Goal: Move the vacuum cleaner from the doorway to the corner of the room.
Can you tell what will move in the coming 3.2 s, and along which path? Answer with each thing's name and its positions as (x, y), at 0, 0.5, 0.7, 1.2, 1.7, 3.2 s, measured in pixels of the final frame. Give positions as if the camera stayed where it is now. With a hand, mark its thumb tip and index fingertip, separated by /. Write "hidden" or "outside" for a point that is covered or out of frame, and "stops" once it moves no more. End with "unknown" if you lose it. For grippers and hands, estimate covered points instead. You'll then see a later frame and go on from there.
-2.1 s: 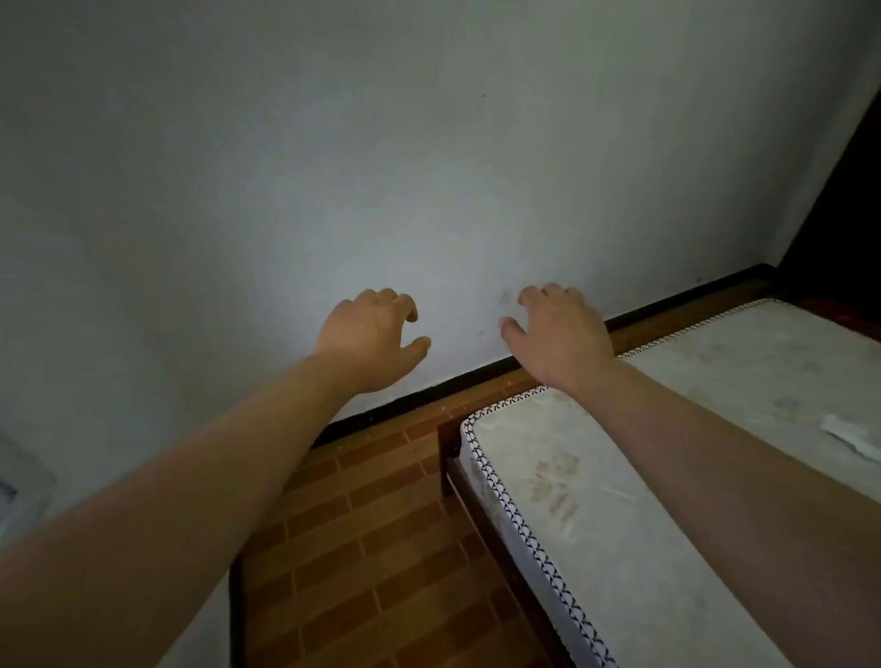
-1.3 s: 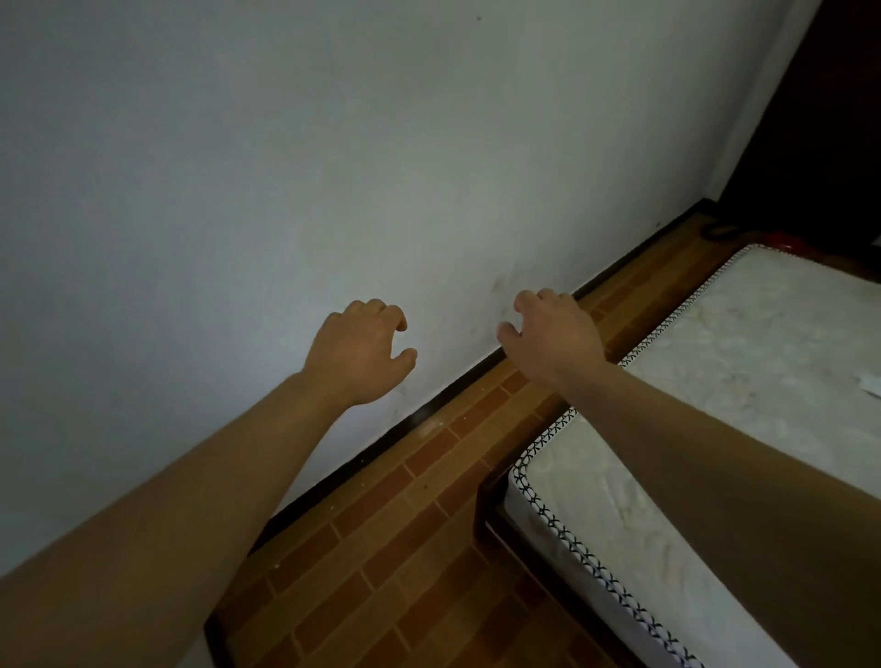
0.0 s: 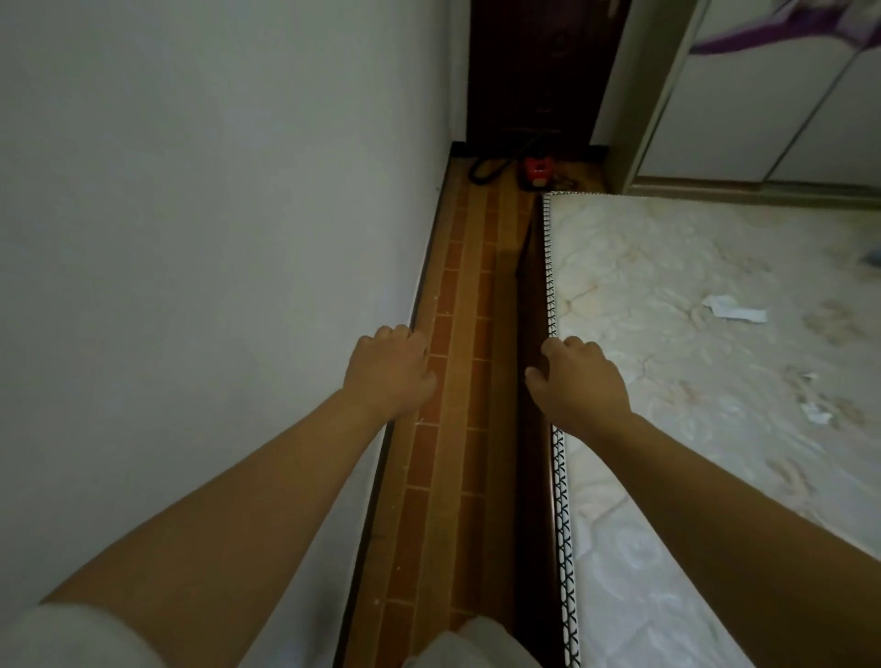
left hand: (434, 364)/(421, 352) (504, 231)/(497, 223) (511, 189)/(504, 181) (500, 127)/(496, 125) (515, 92)/(513, 91) (534, 40)/(531, 42)
right hand: (531, 363)/(546, 358) (563, 228)/(575, 230) (564, 182)/(575, 182) (544, 119)/(553, 121) (549, 87)/(557, 90) (560, 42)/(566, 45)

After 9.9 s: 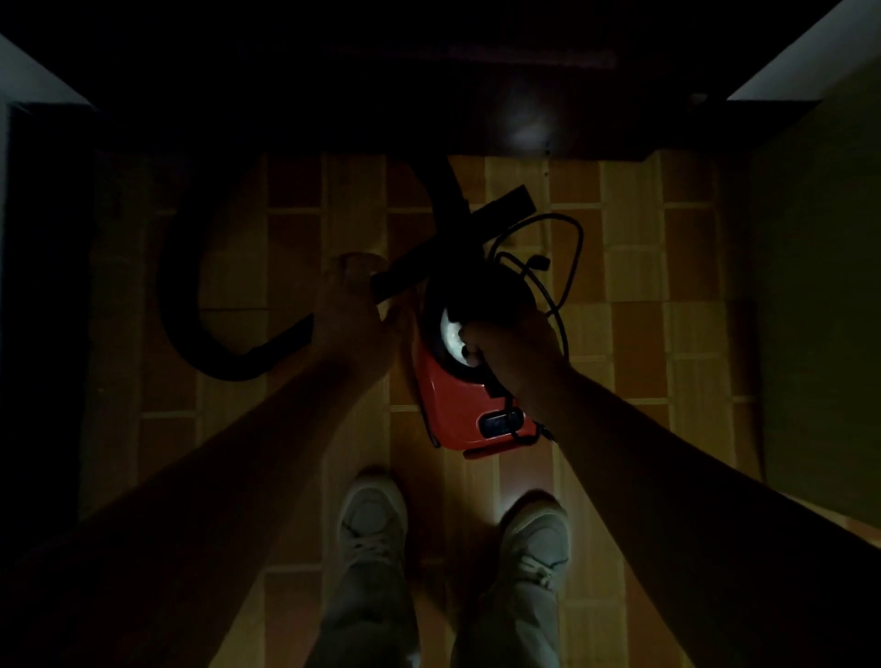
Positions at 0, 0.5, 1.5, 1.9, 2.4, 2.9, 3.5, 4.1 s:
black vacuum hose with nozzle tube: (365, 292) (383, 286) hidden hidden hidden hidden hidden hidden
left hand: (405, 301)/(384, 264) (389, 299)/(381, 289) unknown

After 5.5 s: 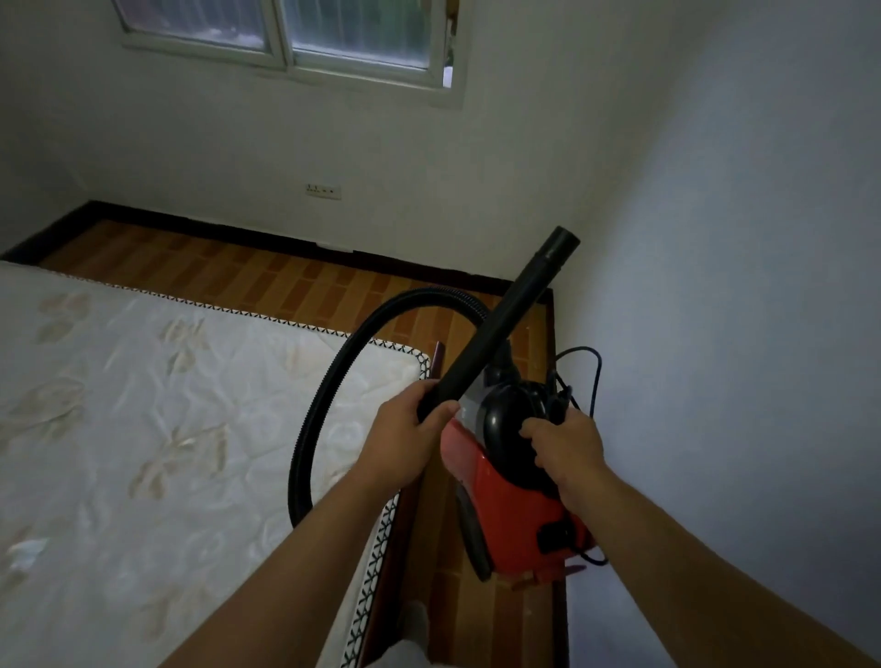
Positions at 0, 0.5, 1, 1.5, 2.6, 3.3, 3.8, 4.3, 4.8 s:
red and black vacuum cleaner: (516, 479) (524, 340) (527, 248) (489, 186) (382, 136) (285, 125) (243, 110) (215, 111) (204, 111)
black power cord with plug: (570, 388) (562, 275) (540, 194) (494, 147) (367, 106) (274, 94) (233, 84) (215, 87) (223, 90)
black vacuum hose with nozzle tube: (438, 399) (469, 278) (474, 210) (444, 165) (339, 128) (237, 108) (197, 96) (161, 93) (171, 89)
left hand: (453, 401)/(451, 385) (481, 279)/(477, 273) (484, 208)/(478, 207) (453, 163)/(449, 162) (343, 121)/(335, 127) (243, 102)/(235, 107) (204, 92)/(197, 95) (166, 89)/(163, 93) (175, 88)/(175, 89)
right hand: (520, 426)/(533, 414) (529, 300)/(536, 298) (524, 219)/(528, 215) (485, 170)/(485, 167) (372, 124)/(369, 122) (275, 110)/(273, 108) (234, 101)/(233, 98) (209, 102)/(212, 100) (208, 104)/(212, 102)

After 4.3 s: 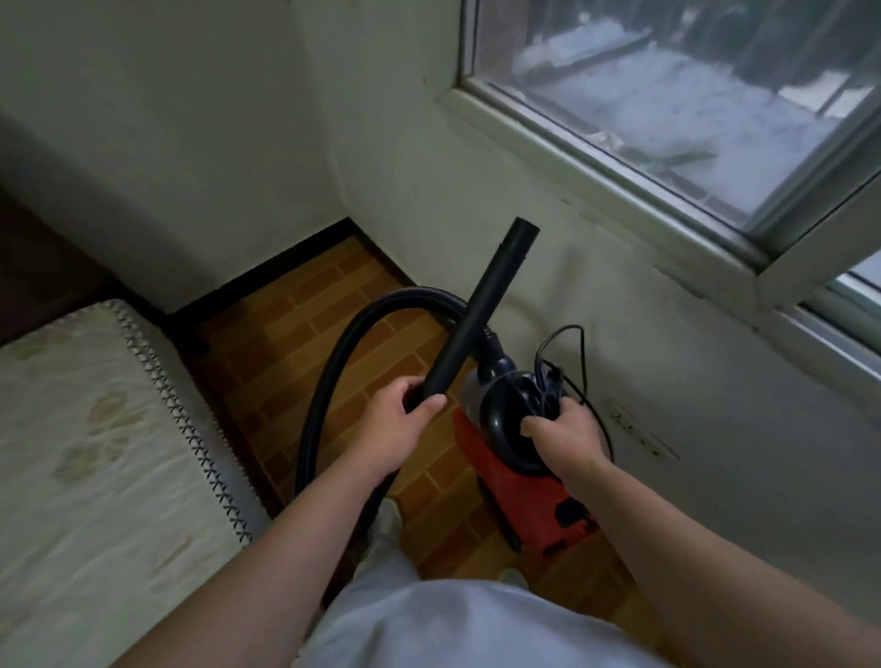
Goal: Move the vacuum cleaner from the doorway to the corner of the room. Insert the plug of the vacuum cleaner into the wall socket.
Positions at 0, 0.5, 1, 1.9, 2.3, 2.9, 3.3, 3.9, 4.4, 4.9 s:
red and black vacuum cleaner: (523, 459) (504, 458) (567, 564) (528, 632) (488, 607) (472, 577) (465, 568) stops
black power cord with plug: (556, 379) (573, 401) (665, 551) outside outside (474, 627) (466, 616) stops
black vacuum hose with nozzle tube: (427, 393) (460, 371) (564, 465) (630, 600) (566, 594) (518, 567) (509, 562) stops
left hand: (441, 393)/(434, 382) (466, 373)/(466, 360) (583, 483)/(584, 466) (648, 629)/(660, 617) (573, 614)/(581, 609) (517, 576)/(522, 572) (507, 571)/(513, 569) (504, 574)/(510, 570) (503, 569)/(511, 571) (505, 564)/(512, 565)
right hand: (522, 424)/(533, 412) (518, 428)/(530, 423) (594, 543)/(609, 543) (574, 653)/outside (517, 617)/(507, 633) (489, 581)/(482, 595) (480, 573)/(472, 588) (483, 574)/(474, 586) (484, 573)/(475, 585) (490, 578)/(476, 589)

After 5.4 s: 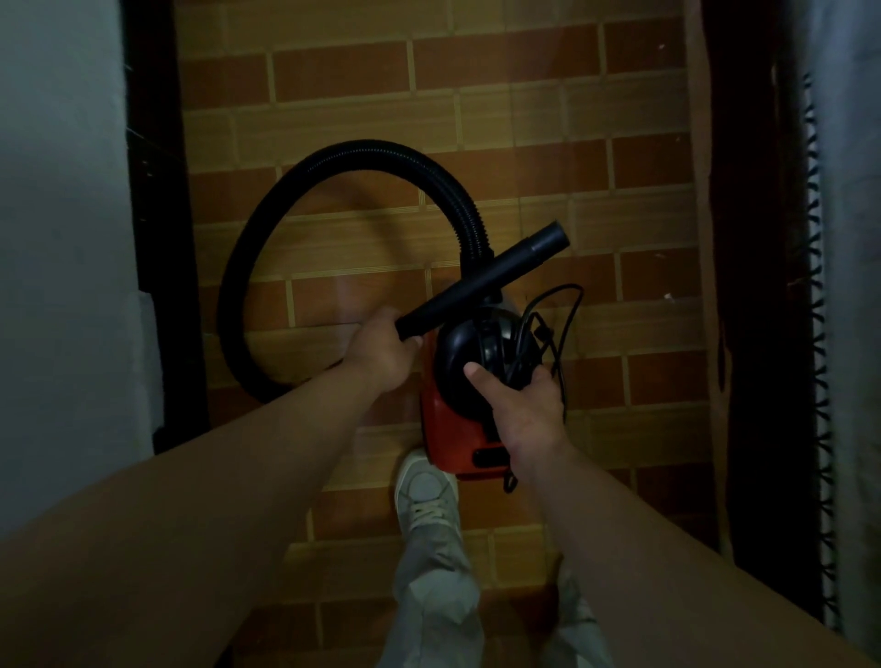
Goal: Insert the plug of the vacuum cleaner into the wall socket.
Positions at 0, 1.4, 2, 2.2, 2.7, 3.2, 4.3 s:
black power cord with plug: (540, 340) (619, 398) (610, 411) (608, 412) (595, 402) stops
black vacuum hose with nozzle tube: (410, 324) (374, 329) stops
left hand: (415, 332)/(404, 319) (563, 445)/(585, 397) (635, 481)/(639, 419) (633, 478)/(635, 418) (642, 521)/(639, 450) outside unknown
right hand: (465, 361)/(504, 353) (626, 424)/(635, 406) (681, 442)/(662, 433) (682, 451)/(668, 419) (697, 478)/(694, 434) outside unknown

